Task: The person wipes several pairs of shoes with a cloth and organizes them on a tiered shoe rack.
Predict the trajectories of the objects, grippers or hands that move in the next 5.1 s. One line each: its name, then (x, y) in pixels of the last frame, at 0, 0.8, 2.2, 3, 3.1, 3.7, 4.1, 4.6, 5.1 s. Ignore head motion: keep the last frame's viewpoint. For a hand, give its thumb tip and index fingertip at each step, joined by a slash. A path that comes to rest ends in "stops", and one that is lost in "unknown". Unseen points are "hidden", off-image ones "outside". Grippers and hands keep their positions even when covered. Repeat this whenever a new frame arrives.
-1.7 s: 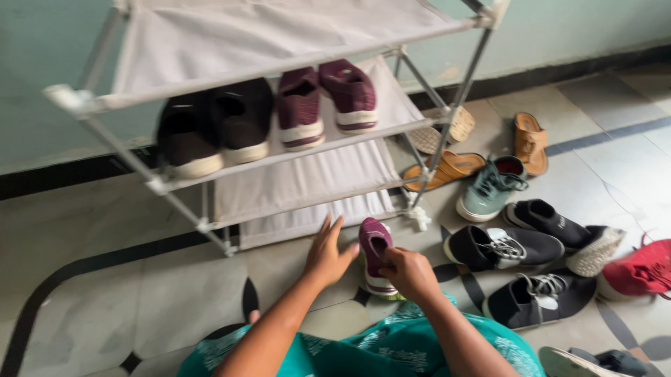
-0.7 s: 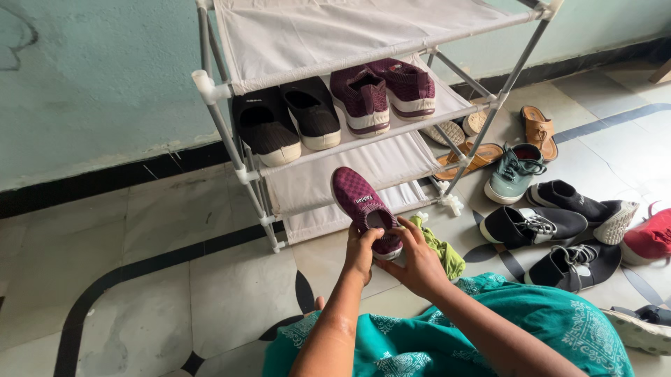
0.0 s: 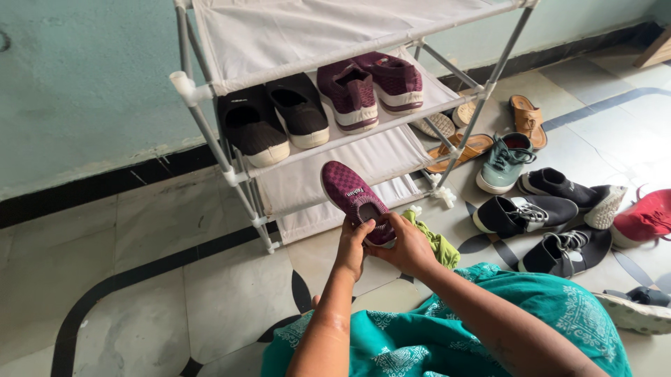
purple checkered slip-on shoe: (358, 202) (402, 202) (387, 204) (357, 198) (352, 197) (388, 157) (421, 135) stops
left hand: (369, 222)/(365, 208) (384, 229)/(354, 206) (399, 244)/(391, 224) (370, 223)/(371, 219) (365, 219)/(365, 218) (364, 217)/(332, 199) (357, 214)/(327, 197) stops
right hand: (369, 249)/(382, 217) (404, 249)/(424, 223) (395, 245)/(417, 220) (376, 255)/(381, 220) (370, 252)/(375, 213) (394, 195)/(405, 171) (426, 159)/(433, 133) (423, 153)/(430, 121) (427, 151)/(431, 122)

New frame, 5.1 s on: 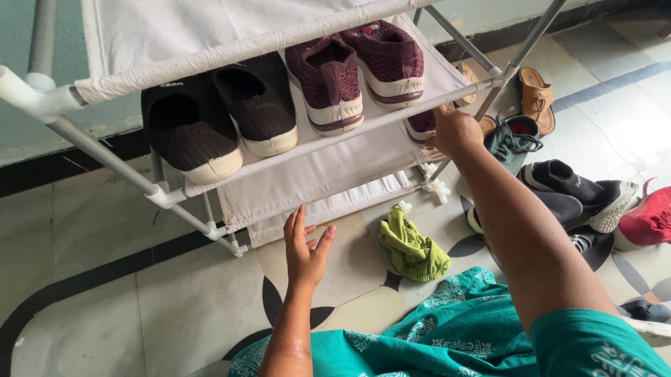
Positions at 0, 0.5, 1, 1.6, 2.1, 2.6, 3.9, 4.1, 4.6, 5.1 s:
purple checkered slip-on shoe: (421, 126) (433, 117) stops
black sneaker with white laces: (550, 210) (550, 210) (550, 210) (535, 223) (489, 220) (388, 257) outside outside (557, 311) (513, 280)
left hand: (334, 229)/(302, 204) (334, 229)/(303, 204) (331, 238)/(305, 214) (349, 255)/(324, 229) (362, 260)/(332, 226) (332, 252)/(307, 240) (559, 318)/(531, 232) (518, 307)/(487, 245) (517, 287)/(477, 218) (483, 256)/(452, 223)
right hand: (427, 148)/(435, 111) (436, 148)/(443, 108) (508, 221)/(520, 209) (483, 230)/(494, 221) (529, 190)/(517, 177) (427, 234)/(418, 235) (644, 363)/(660, 348) (589, 327)/(582, 285) (492, 259)/(476, 243) (483, 228)/(470, 236)

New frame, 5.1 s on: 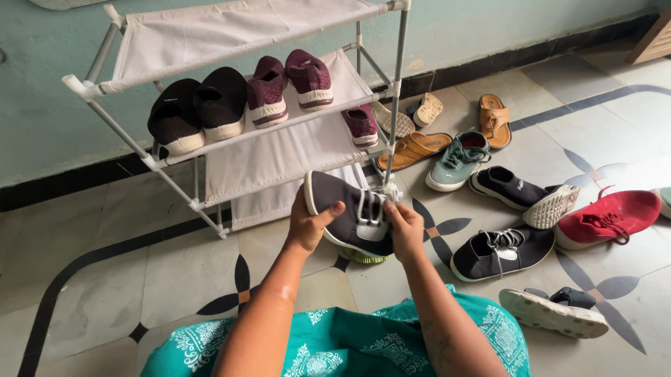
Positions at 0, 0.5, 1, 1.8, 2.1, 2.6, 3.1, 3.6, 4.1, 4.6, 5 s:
black sneaker with white laces: (351, 215) (316, 211) (308, 229) (294, 219) (300, 207) (320, 214) (332, 221) (330, 227) (318, 232) (333, 224) (323, 220)
lime green cloth: (363, 256) (363, 256) (363, 256) (358, 230) (321, 200) (343, 212) (354, 202) (350, 195) (358, 236) (361, 228) (347, 224)
left hand: (342, 203)/(328, 184) (307, 197)/(282, 181) (312, 217)/(281, 192) (289, 204)/(273, 192) (310, 199)/(294, 183) (326, 193)/(311, 176) (326, 203)/(317, 182) (323, 210)/(316, 185) (302, 213)/(315, 187) (336, 202)/(325, 193) (329, 196)/(312, 194)
right hand: (389, 204)/(383, 213) (311, 343)/(303, 336) (346, 338)/(344, 332) (360, 234)/(369, 224) (324, 230)/(325, 205) (345, 233)/(348, 217) (357, 222)/(365, 208) (356, 218)/(361, 202) (367, 238)/(373, 218) (366, 226)/(371, 212) (340, 223)/(351, 206)

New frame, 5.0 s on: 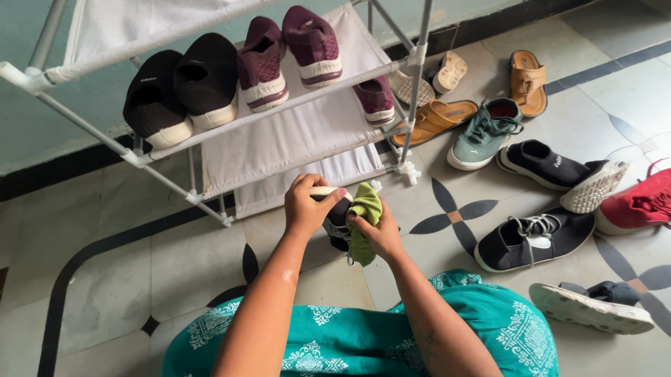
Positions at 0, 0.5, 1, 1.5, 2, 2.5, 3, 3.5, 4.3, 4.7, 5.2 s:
black sneaker with white laces: (338, 218) (345, 223) (346, 217) (338, 216) (330, 213) (330, 217) (332, 220) (318, 213) (312, 206) stops
lime green cloth: (364, 220) (385, 252) (375, 248) (362, 218) (353, 219) (363, 227) (365, 236) (358, 237) (344, 231) stops
left hand: (343, 191)/(324, 188) (346, 198)/(333, 192) (339, 220)/(346, 182) (332, 221)/(345, 187) (313, 218)/(324, 185) (308, 225)/(319, 190) (309, 225)/(322, 192) (304, 220)/(280, 187) (300, 206)/(280, 180) stops
right hand: (355, 217)/(367, 197) (382, 230)/(387, 217) (375, 233)/(380, 218) (364, 226)/(365, 202) (362, 233)/(362, 209) (365, 233)/(370, 209) (366, 234)/(369, 218) (364, 243)/(368, 224) (355, 243)/(355, 205) stops

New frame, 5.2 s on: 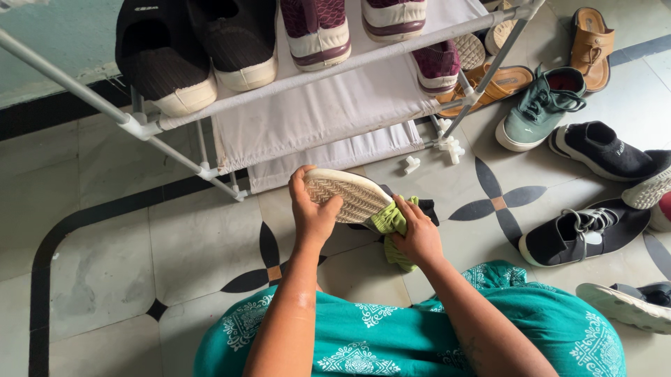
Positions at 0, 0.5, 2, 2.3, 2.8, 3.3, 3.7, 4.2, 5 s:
black sneaker with white laces: (356, 200) (354, 201) (375, 230) (374, 224) (375, 226) (357, 217) (359, 219) (378, 216) (381, 217)
lime green cloth: (393, 229) (406, 216) (424, 217) (446, 220) stops
left hand: (337, 196)/(312, 167) (337, 204)/(321, 167) (360, 212)/(357, 182) (353, 206)/(345, 176) (354, 209)/(347, 180) (318, 185)/(313, 174) (313, 187)/(309, 176) (388, 246)/(382, 211) (391, 236)/(387, 229)
right hand: (394, 237)/(396, 194) (408, 219)/(418, 184) (442, 223)/(444, 198) (408, 227)/(406, 222) (403, 213)/(384, 213) (386, 239)/(376, 218) (387, 244)/(375, 222) (399, 222)/(397, 216) (416, 229)/(410, 220)

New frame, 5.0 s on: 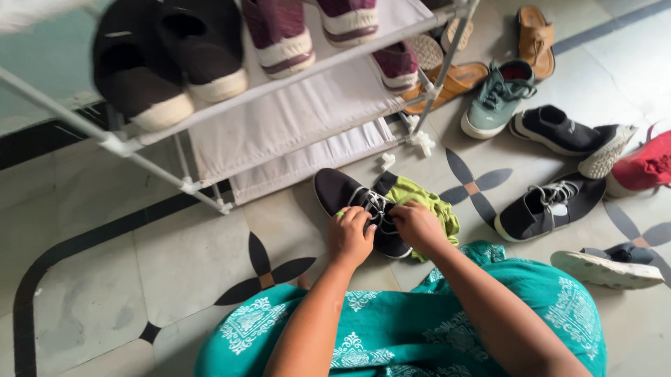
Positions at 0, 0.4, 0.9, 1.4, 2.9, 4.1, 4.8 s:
black sneaker with white laces: (362, 210) (365, 209) (358, 210) (359, 209) (364, 220) (389, 222) (373, 211)
left hand: (373, 227)/(368, 221) (385, 238)/(381, 201) (359, 207)/(358, 203) (367, 214)/(369, 202) (353, 224)/(357, 200) (383, 224)/(389, 221) (376, 218)/(367, 195)
right hand: (395, 218)/(389, 211) (391, 225)/(378, 217) (376, 219)/(380, 214) (375, 214)/(374, 218) (374, 226)/(364, 204) (421, 196)/(410, 189) (416, 185)/(411, 176)

